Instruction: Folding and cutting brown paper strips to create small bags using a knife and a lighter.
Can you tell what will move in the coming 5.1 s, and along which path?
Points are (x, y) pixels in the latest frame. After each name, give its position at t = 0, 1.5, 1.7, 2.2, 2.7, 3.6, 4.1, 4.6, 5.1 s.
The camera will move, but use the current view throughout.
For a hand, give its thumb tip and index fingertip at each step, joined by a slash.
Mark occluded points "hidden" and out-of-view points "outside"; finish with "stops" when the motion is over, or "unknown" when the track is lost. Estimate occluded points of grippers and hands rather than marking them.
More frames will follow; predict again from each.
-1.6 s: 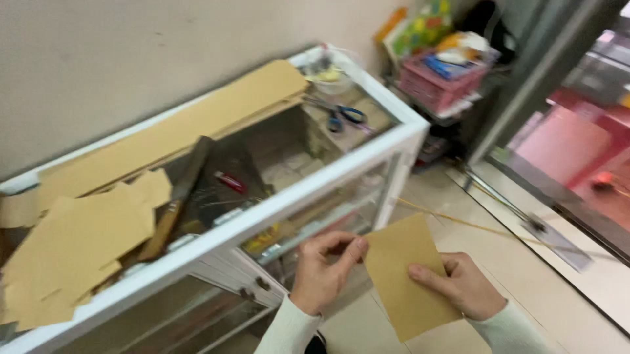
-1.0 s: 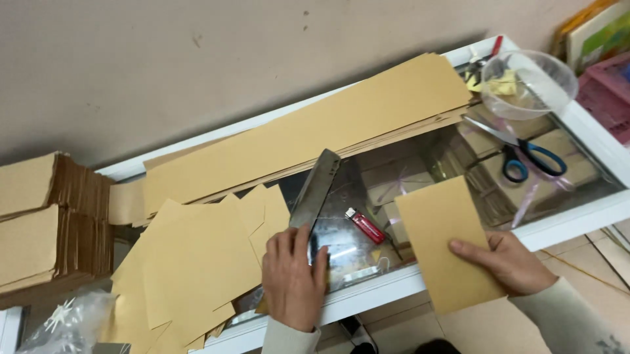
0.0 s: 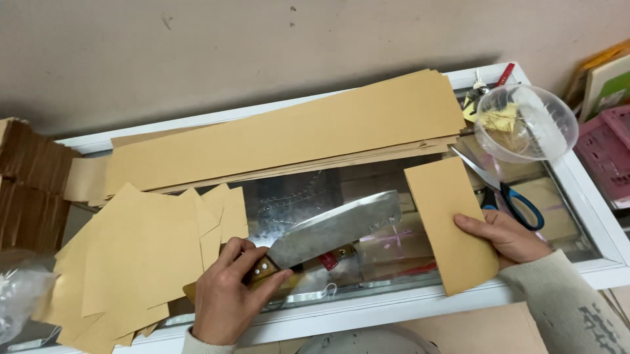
small folded brown paper: (451, 225) (431, 242) (430, 245) (433, 242) (432, 245) (440, 250) (438, 251) (453, 245) (444, 251)
wooden-handled knife: (295, 246) (373, 225) (374, 223) (369, 222) (366, 229) (357, 237) (367, 238) (343, 241) (353, 240)
left hand: (289, 273)/(268, 252) (367, 245)/(345, 230) (371, 243)/(349, 225) (366, 243)/(343, 225) (365, 252)/(341, 236) (353, 259)/(331, 237) (365, 258)/(342, 240) (334, 265)/(315, 243) (349, 262)/(326, 240)
right hand: (458, 219)/(447, 232) (438, 243)/(433, 252) (439, 244)/(438, 258) (441, 243)/(439, 255) (438, 245)/(437, 259) (445, 249)/(440, 260) (443, 250)/(449, 266) (458, 244)/(451, 252) (450, 249)/(441, 259)

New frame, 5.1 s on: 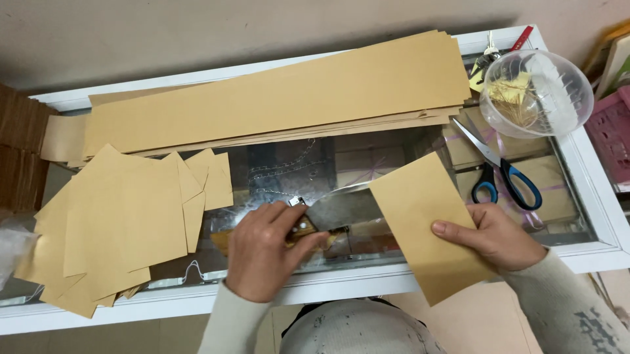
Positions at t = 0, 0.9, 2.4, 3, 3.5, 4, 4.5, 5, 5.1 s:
small folded brown paper: (430, 228) (446, 224) (446, 230) (425, 237) (411, 242) (444, 232) (418, 240) (413, 242) (411, 245)
wooden-handled knife: (329, 213) (312, 213) (313, 217) (331, 216) (341, 217) (307, 219) (333, 214) (341, 217) (342, 219)
left hand: (328, 236)/(306, 212) (308, 238)/(287, 213) (309, 239)/(289, 215) (333, 239)/(312, 216) (350, 236)/(328, 213) (305, 241)/(284, 217) (337, 239)/(314, 213) (349, 238)/(328, 214) (354, 236)/(329, 214)
right hand: (436, 227)/(427, 236) (451, 222)/(443, 231) (451, 228)/(445, 235) (430, 237)/(420, 243) (415, 242)/(415, 255) (449, 230)/(439, 235) (424, 239)/(417, 248) (419, 241)/(413, 251) (417, 244)/(413, 256)

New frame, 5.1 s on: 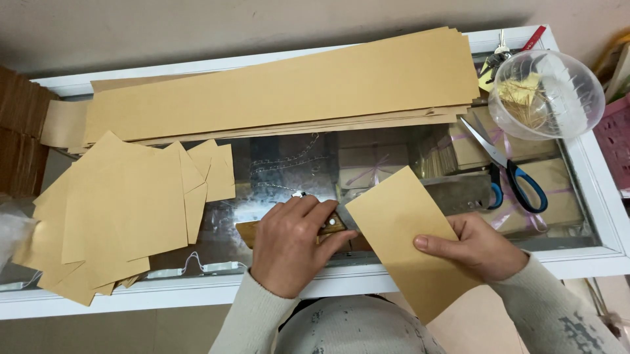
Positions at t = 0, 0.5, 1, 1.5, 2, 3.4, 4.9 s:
small folded brown paper: (412, 244) (437, 237) (435, 241) (414, 250) (442, 246) (448, 254) (428, 262)
wooden-handled knife: (345, 215) (325, 214) (323, 213) (343, 220) (328, 222) (319, 227) (330, 222)
left hand: (356, 232)/(332, 210) (324, 238)/(306, 212) (323, 236)/(304, 206) (354, 236)/(331, 210) (325, 243)/(306, 214) (316, 243)/(297, 215) (333, 241)/(313, 215)
right hand: (418, 242)/(414, 254) (441, 237)/(433, 244) (439, 240)/(431, 248) (420, 249)/(413, 258) (446, 244)/(436, 253) (453, 254)/(444, 261) (432, 261)/(427, 272)

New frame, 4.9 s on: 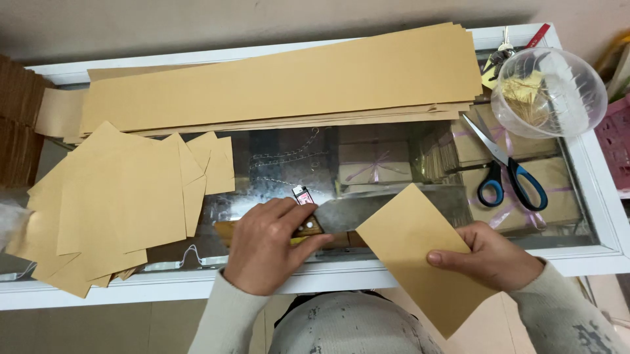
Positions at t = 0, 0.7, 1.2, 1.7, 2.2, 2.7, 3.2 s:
small folded brown paper: (427, 259) (422, 223) (380, 187) (278, 206) (102, 198) stops
wooden-handled knife: (333, 215) (268, 199) (260, 209) (194, 235) stops
left hand: (332, 236)/(313, 210) (256, 226)/(230, 207) (239, 237)/(215, 213) (233, 229)/(210, 183) (66, 229)/outside (278, 275)/(284, 205) (329, 220)/(327, 187)
right hand: (431, 258)/(425, 269) (429, 222)/(423, 234) (388, 182)/(378, 201) (297, 211)/(287, 224) (289, 196)/(306, 226) (254, 242)/(238, 212) (429, 105)/(438, 70)

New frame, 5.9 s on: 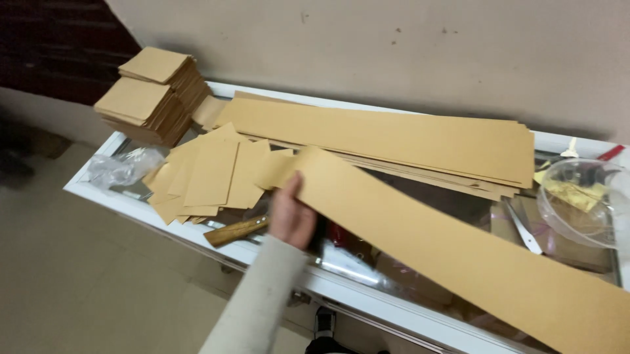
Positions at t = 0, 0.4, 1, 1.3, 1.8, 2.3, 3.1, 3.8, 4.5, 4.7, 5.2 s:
long brown paper strip: (443, 241) (374, 224) (383, 235) (379, 242) (377, 242) (377, 243) (376, 242) (378, 241) (469, 314) stops
left hand: (303, 171)/(307, 162) (228, 138)/(225, 126) (411, 276)/(435, 248) (422, 299)/(432, 260) (422, 295)/(434, 267) (422, 295)/(434, 269) (421, 294)/(433, 267) (422, 292)/(434, 267) (416, 294)/(425, 259) (402, 279)/(417, 256) (381, 266)/(398, 240)

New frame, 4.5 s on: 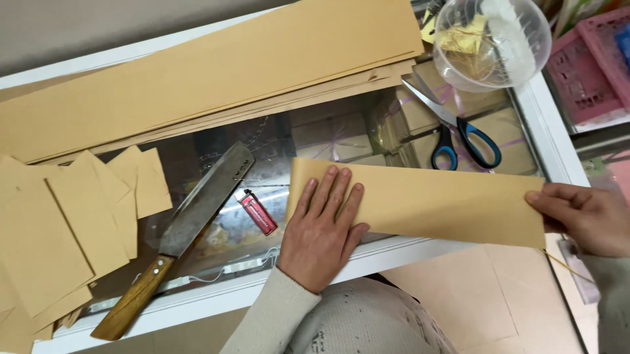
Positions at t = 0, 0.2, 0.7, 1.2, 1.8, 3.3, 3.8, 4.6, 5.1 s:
red lighter: (257, 211) (257, 211) (257, 211) (257, 211) (257, 211) (264, 185) (266, 140) (263, 189) (257, 208)
left hand: (369, 224)/(360, 185) (349, 219)/(351, 186) (322, 218)/(325, 180) (299, 214)/(299, 179) (300, 212)/(302, 179) (281, 186)/(281, 170) (277, 150)/(275, 132) (276, 196)/(274, 184) (272, 213)/(270, 204)
right hand: (530, 196)/(531, 207) (528, 194)/(526, 207) (527, 190)/(524, 204) (529, 187)/(536, 198) (333, 196)/(327, 175) (293, 215)/(290, 183) (292, 215)/(288, 183) (291, 213)/(293, 181) (295, 213)/(294, 181)

